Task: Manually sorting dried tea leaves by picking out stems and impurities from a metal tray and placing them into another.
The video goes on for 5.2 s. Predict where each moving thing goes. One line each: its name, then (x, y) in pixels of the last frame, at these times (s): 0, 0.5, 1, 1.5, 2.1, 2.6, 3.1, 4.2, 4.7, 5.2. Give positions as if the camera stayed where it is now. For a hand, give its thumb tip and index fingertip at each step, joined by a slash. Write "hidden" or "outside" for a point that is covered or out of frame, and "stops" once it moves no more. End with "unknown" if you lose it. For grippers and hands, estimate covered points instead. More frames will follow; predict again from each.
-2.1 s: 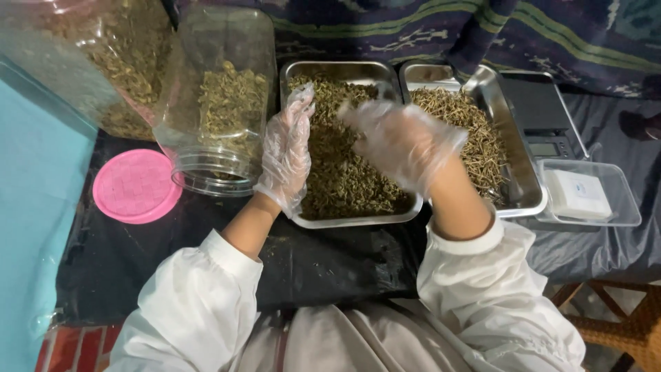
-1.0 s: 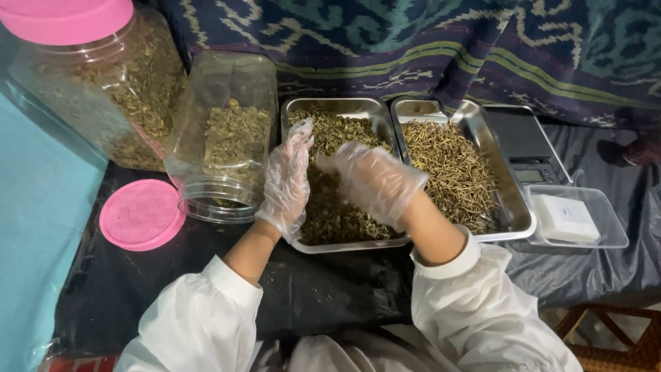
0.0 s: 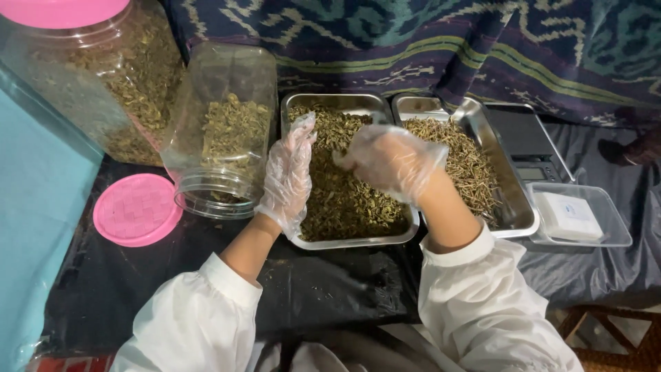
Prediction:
left hand: (305, 143)/(312, 122) (306, 143)/(309, 119) (309, 141)/(312, 118) (307, 143)/(313, 121) (305, 141)/(309, 120) (309, 141)/(312, 120) (306, 139)/(310, 117) (309, 144)/(312, 123) (322, 151)/(322, 126) (323, 154)/(320, 126)
right hand: (350, 158)/(343, 148) (349, 158)/(346, 152) (370, 156)/(357, 150) (429, 115)/(452, 141) (362, 157)/(357, 155) (356, 147)/(353, 153) (382, 151)/(374, 146) (385, 146)/(380, 141) (366, 166)/(364, 171) (365, 168)/(357, 168)

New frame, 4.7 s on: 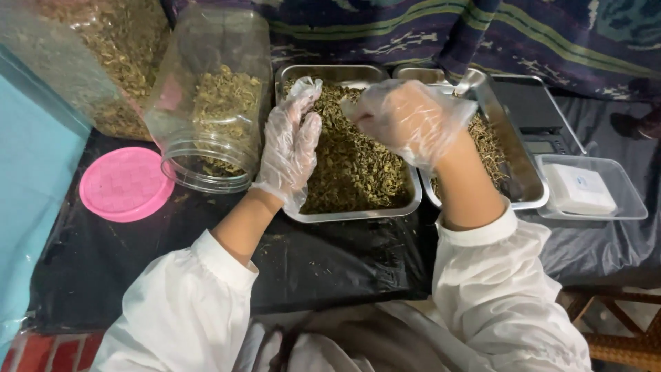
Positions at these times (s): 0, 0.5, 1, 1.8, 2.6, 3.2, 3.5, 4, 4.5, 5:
left hand: (318, 113)/(317, 88) (318, 116)/(315, 86) (317, 120)/(318, 89) (319, 116)/(313, 89) (322, 115)/(316, 88) (316, 121)/(313, 90) (315, 121)/(313, 89) (309, 113)/(310, 91) (300, 111)/(306, 92) (299, 112)/(306, 87)
right hand: (365, 132)/(363, 139) (364, 129)/(355, 132) (452, 92)/(475, 114) (376, 130)/(367, 133) (349, 134)/(352, 138) (403, 107)/(381, 118) (436, 92)/(460, 116) (377, 174)/(349, 146) (377, 127)/(383, 123) (332, 191)/(317, 171)

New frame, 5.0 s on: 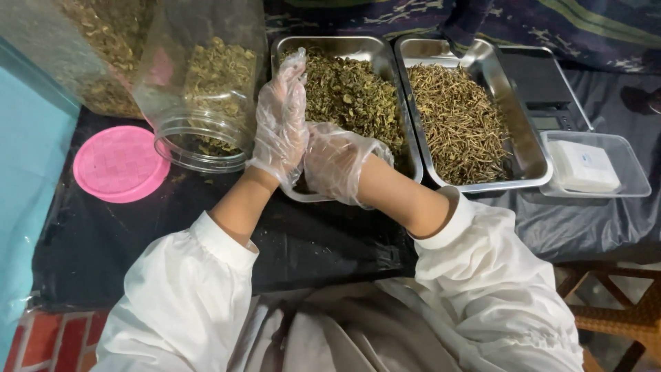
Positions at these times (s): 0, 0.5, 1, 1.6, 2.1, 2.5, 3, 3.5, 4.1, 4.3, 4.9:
handful of dried tea leaves: hidden hidden hidden hidden hidden hidden (321, 128) (307, 115) (312, 118) (322, 126) (322, 128)
left hand: (296, 82)/(302, 55) (299, 80)/(301, 54) (298, 81)/(301, 55) (306, 85)/(304, 54) (282, 75)/(308, 61) (285, 83)/(319, 76) (300, 97)/(330, 102) (281, 87)/(313, 83) (280, 86)/(321, 78) (287, 86)/(330, 87) (302, 98)/(339, 87)
right hand: (332, 167)/(316, 147) (370, 120)/(342, 116) (367, 74)/(363, 66) (484, 79)/(397, 97) (365, 143)/(362, 140) (352, 92)/(345, 85) (344, 71)/(334, 70) (382, 129)/(362, 131) (372, 106)/(354, 80) (348, 110)/(329, 84) (363, 68)/(354, 74)

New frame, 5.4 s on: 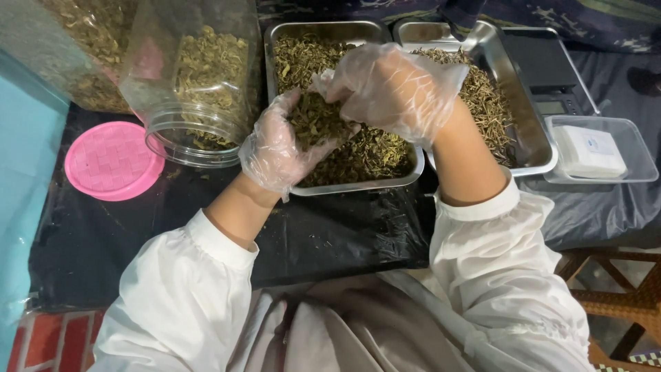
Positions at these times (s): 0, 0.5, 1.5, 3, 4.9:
handful of dried tea leaves: (318, 120) (319, 119) (312, 122) (318, 120) (306, 141)
left hand: (339, 138)/(309, 95) (337, 140)/(302, 93) (341, 137)/(313, 90) (341, 136)/(314, 93) (292, 110)/(321, 106)
right hand: (342, 101)/(332, 95) (349, 84)/(343, 90) (353, 77)/(340, 78) (369, 91)/(356, 97) (359, 87)/(359, 95)

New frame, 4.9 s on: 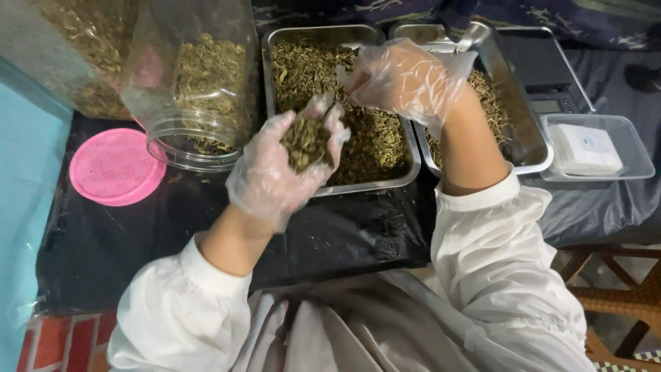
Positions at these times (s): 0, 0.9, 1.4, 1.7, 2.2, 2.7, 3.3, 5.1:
left hand: (292, 111)/(320, 107) (184, 137)/(208, 93) (212, 48)/(211, 60) (173, 91)/(189, 114) (213, 121)/(203, 71) (208, 77)/(208, 70) (189, 188)/(181, 154) (282, 79)/(306, 62)
right hand: (357, 88)/(358, 96) (351, 88)/(359, 95) (350, 86)/(358, 87) (350, 82)/(358, 86) (358, 87)/(363, 94) (372, 82)/(350, 73) (331, 102)/(317, 71) (373, 103)/(366, 92)

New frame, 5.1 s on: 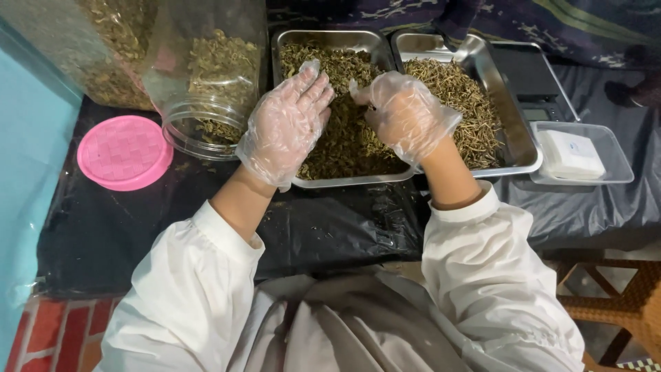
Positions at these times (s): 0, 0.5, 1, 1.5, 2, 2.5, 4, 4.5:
right hand: (378, 106)/(372, 96) (369, 125)/(349, 108) (381, 83)/(398, 107) (377, 82)/(376, 89) (350, 131)/(346, 85) (414, 112)/(388, 88) (398, 119)/(400, 121) (390, 99)/(388, 111)

